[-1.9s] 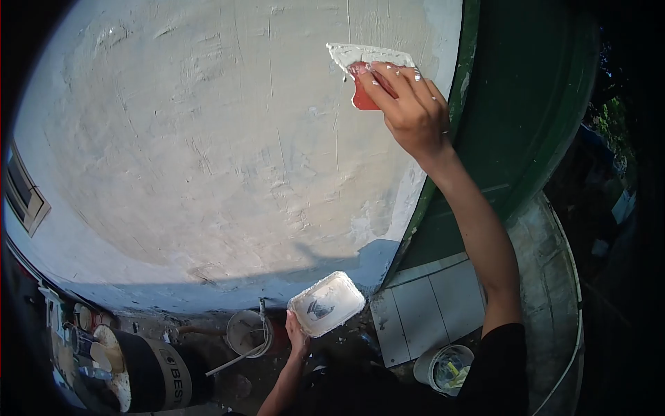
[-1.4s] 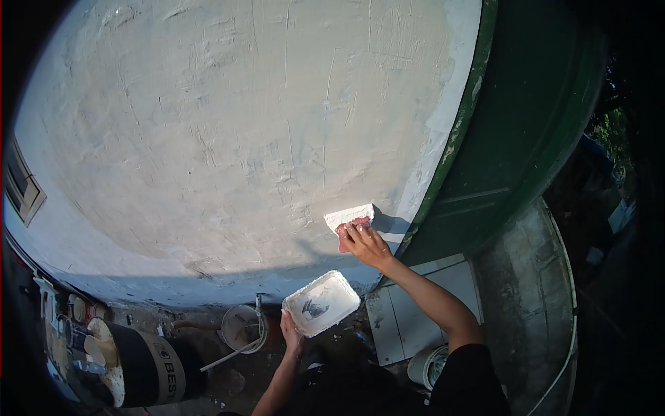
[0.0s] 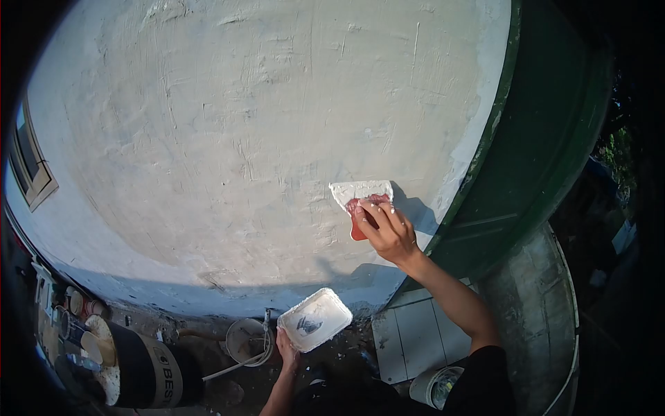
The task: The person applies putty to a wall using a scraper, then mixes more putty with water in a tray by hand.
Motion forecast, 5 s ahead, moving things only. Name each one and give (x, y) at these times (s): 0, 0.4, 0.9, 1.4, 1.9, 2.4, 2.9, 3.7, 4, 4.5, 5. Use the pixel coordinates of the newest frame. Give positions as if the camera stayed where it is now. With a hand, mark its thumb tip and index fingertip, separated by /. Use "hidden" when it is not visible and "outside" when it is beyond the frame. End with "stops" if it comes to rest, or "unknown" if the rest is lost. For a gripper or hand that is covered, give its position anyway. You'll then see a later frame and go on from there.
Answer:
red putty scraper: (363, 202) (381, 121) (440, 181) (427, 218) (443, 223) (441, 218) (449, 217) (465, 218) (446, 192) (432, 237) (435, 198)
white rectangular putty tray: (315, 319) (326, 317) (337, 316) (348, 318) (354, 319) (354, 316) (362, 314) (361, 314) (363, 313) (353, 316) (353, 318)
left hand: (278, 327)/(291, 321) (287, 324)/(301, 318) (300, 319)/(314, 315) (310, 322)/(324, 317) (316, 322)/(330, 318) (315, 319)/(328, 314) (326, 318)/(339, 313) (325, 318)/(338, 313) (325, 316)/(339, 312) (317, 319)/(329, 315) (317, 322)/(330, 318)
right hand: (368, 218)/(363, 212) (383, 143)/(377, 134) (446, 198)/(442, 186) (426, 233)/(423, 223) (446, 228)/(449, 225) (444, 217)/(446, 214) (454, 221)/(454, 218) (469, 225)/(470, 219) (449, 210)/(445, 194) (437, 252)/(436, 241) (439, 213)/(434, 203)

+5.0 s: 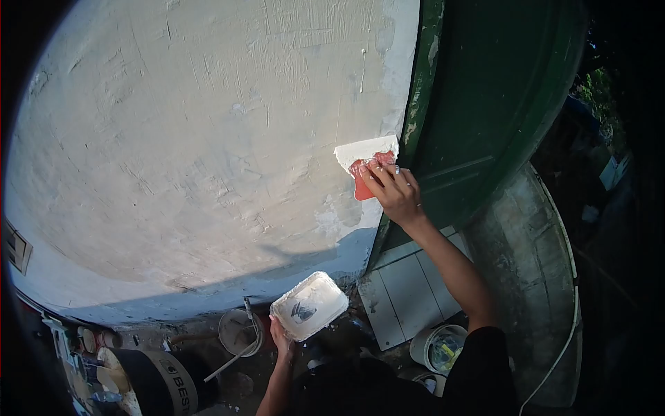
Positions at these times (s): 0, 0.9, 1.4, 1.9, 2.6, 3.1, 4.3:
red putty scraper: (367, 161) (335, 95) (343, 236) (296, 145) (352, 260) (332, 288) (319, 312)
white rectangular putty tray: (309, 306) (304, 309) (290, 318) (293, 312) (290, 308) (316, 304) (321, 303)
left hand: (270, 316)/(285, 308) (264, 320)/(280, 311) (251, 329)/(265, 321) (254, 323)/(269, 315) (254, 319)/(267, 310) (281, 309)/(294, 300) (289, 310)/(300, 300)
right hand: (376, 180)/(366, 169) (358, 119)/(340, 105) (353, 247)/(343, 239) (316, 171)/(294, 156) (357, 263)/(360, 258) (342, 291)/(345, 282) (325, 307)/(326, 297)

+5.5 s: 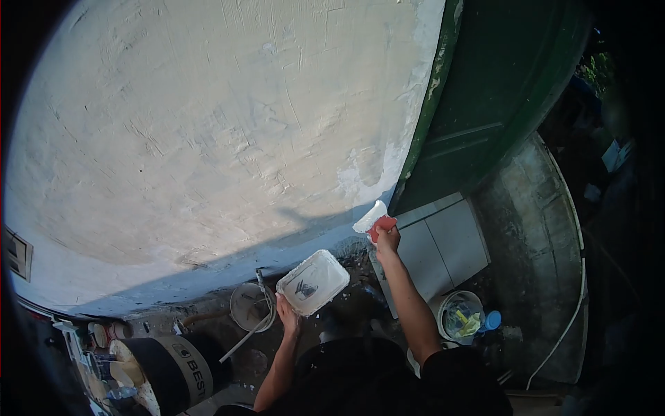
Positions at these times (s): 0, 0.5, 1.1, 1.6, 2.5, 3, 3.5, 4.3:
red putty scraper: (376, 222) (353, 181) (373, 218) (366, 197) (354, 189) (355, 158) (361, 201) (384, 193)
white rectangular putty tray: (313, 282) (295, 285) (293, 286) (290, 280) (290, 285) (287, 283) (282, 283) (290, 281)
left hand: (278, 296)/(285, 287) (263, 298)/(271, 288) (259, 301)/(269, 292) (258, 297)/(265, 287) (256, 301)/(263, 290) (256, 302)/(261, 291) (246, 298)/(259, 288) (255, 295)/(268, 285)
right hand: (375, 225)/(381, 219) (347, 184)/(354, 175) (372, 224)/(377, 219) (366, 201)/(370, 195) (349, 192)/(353, 188) (357, 158)/(361, 153) (358, 202)/(364, 196) (383, 197)/(388, 190)

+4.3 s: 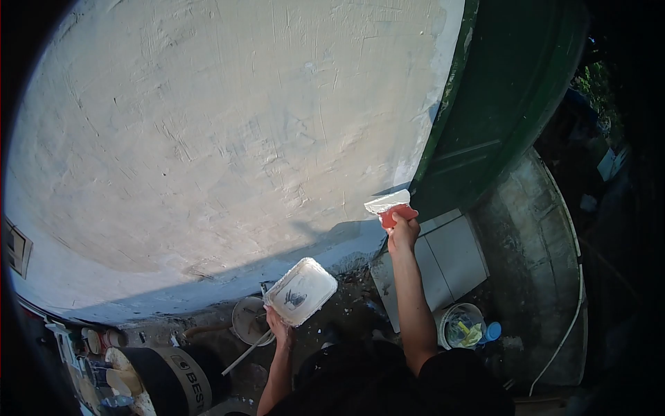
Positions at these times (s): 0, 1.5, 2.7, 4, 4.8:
red putty scraper: (393, 208) (370, 197) (367, 242) (328, 205) (313, 195)
white rectangular putty tray: (300, 292) (303, 293) (287, 305) (274, 301) (279, 297)
left hand: (266, 305)/(279, 296) (269, 308)/(279, 300) (253, 321)/(261, 311) (240, 314)/(253, 304) (244, 313)/(253, 304)
right hand: (392, 212)/(396, 205) (376, 216)/(369, 200) (366, 244)/(369, 237) (328, 205)/(334, 200) (316, 221)/(307, 205)

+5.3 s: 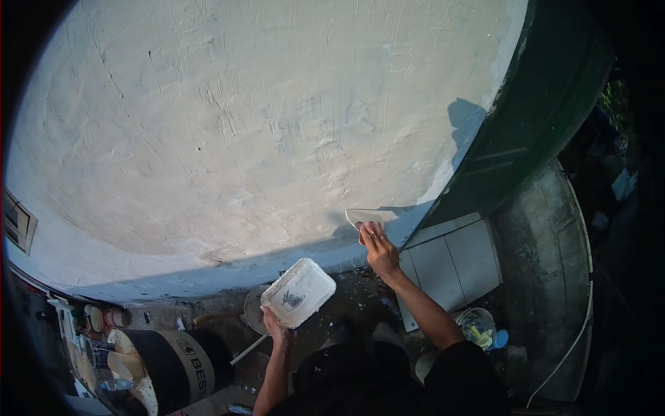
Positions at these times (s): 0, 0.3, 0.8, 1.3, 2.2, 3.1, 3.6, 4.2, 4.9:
red putty scraper: (369, 222) (374, 168) (363, 234) (348, 209) (444, 249) (436, 261) (454, 259) (440, 260) (432, 263)
white rectangular putty tray: (298, 293) (302, 292) (291, 305) (298, 303) (344, 286) (401, 273) (407, 270) (414, 276) (415, 279)
left hand: (264, 305)/(276, 296) (265, 306)/(276, 297) (259, 316)/(269, 309) (263, 316)/(272, 308) (305, 296)/(316, 288) (366, 281)/(377, 270) (370, 279)/(383, 271) (374, 279)/(392, 275) (379, 277)/(393, 274)
right hand: (369, 241)/(364, 226) (381, 198)/(370, 179) (361, 251)/(357, 239) (351, 234)/(343, 221) (455, 253)/(455, 247) (445, 255)/(445, 243) (464, 256)/(466, 240) (453, 258)/(448, 249) (440, 260)/(437, 249)

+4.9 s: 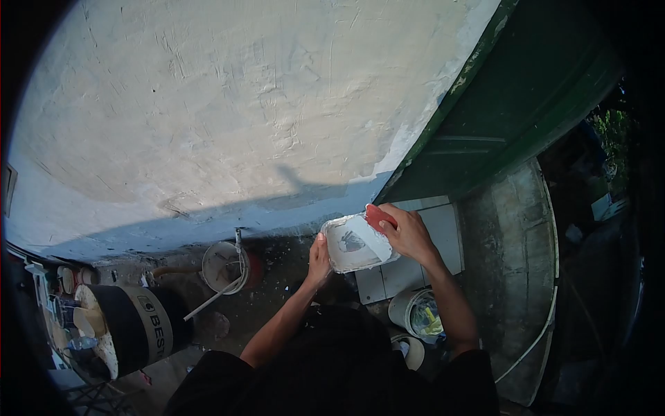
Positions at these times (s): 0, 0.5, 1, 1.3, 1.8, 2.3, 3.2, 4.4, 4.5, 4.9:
red putty scraper: (374, 226) (364, 224) (358, 229) (362, 228) (361, 237) (358, 239) (390, 230) (363, 253) stops
white rectangular putty tray: (359, 242) (358, 241) (363, 243) (361, 241) (362, 239) (359, 239) (347, 232) stops
left hand: (320, 235)/(337, 234) (318, 231)/(336, 233) (322, 229)/(339, 230) (319, 226)/(338, 232) (318, 228)/(338, 229) (317, 232)/(336, 230) (310, 244)/(318, 226) (314, 239)/(325, 227) stops
right hand: (383, 223)/(381, 212) (374, 221)/(370, 211) (369, 224)/(361, 214) (374, 223)/(365, 214) (374, 233)/(362, 227) (369, 237)/(359, 231) (402, 219)/(399, 214) (371, 248)/(363, 242) stops

